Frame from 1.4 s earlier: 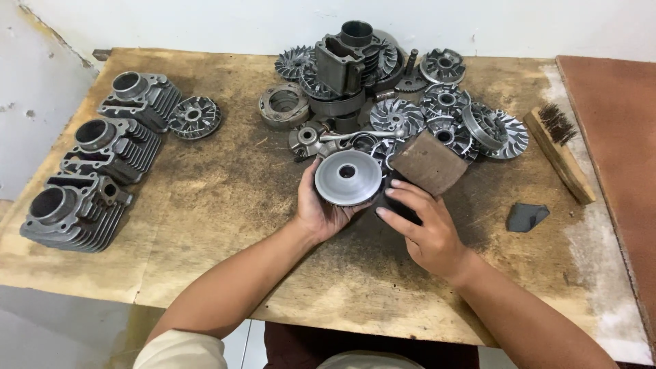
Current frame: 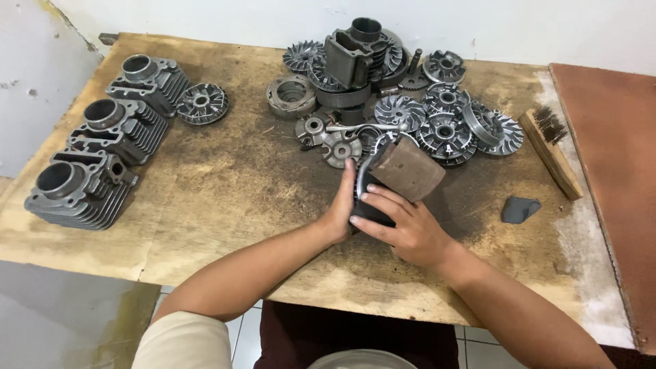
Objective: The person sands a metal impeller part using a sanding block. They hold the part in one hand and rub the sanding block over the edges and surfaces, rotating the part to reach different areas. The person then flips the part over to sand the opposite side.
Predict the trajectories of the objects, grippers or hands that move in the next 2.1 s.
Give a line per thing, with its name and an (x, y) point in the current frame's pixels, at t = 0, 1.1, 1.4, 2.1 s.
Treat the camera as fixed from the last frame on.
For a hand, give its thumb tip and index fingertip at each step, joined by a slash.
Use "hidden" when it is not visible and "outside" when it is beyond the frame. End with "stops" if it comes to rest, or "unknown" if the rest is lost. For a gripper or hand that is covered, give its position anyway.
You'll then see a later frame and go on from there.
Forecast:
round silver metal impeller: (370, 170) (354, 162) (337, 150) (382, 181)
brown and black sanding block: (401, 177) (446, 142) (443, 157) (437, 178)
left hand: (355, 151)/(391, 161) (316, 137)/(348, 136) (309, 138)/(331, 132) (385, 215)/(391, 148)
right hand: (383, 220)/(350, 218) (419, 178)/(395, 163) (412, 196)/(400, 169) (398, 192)/(413, 154)

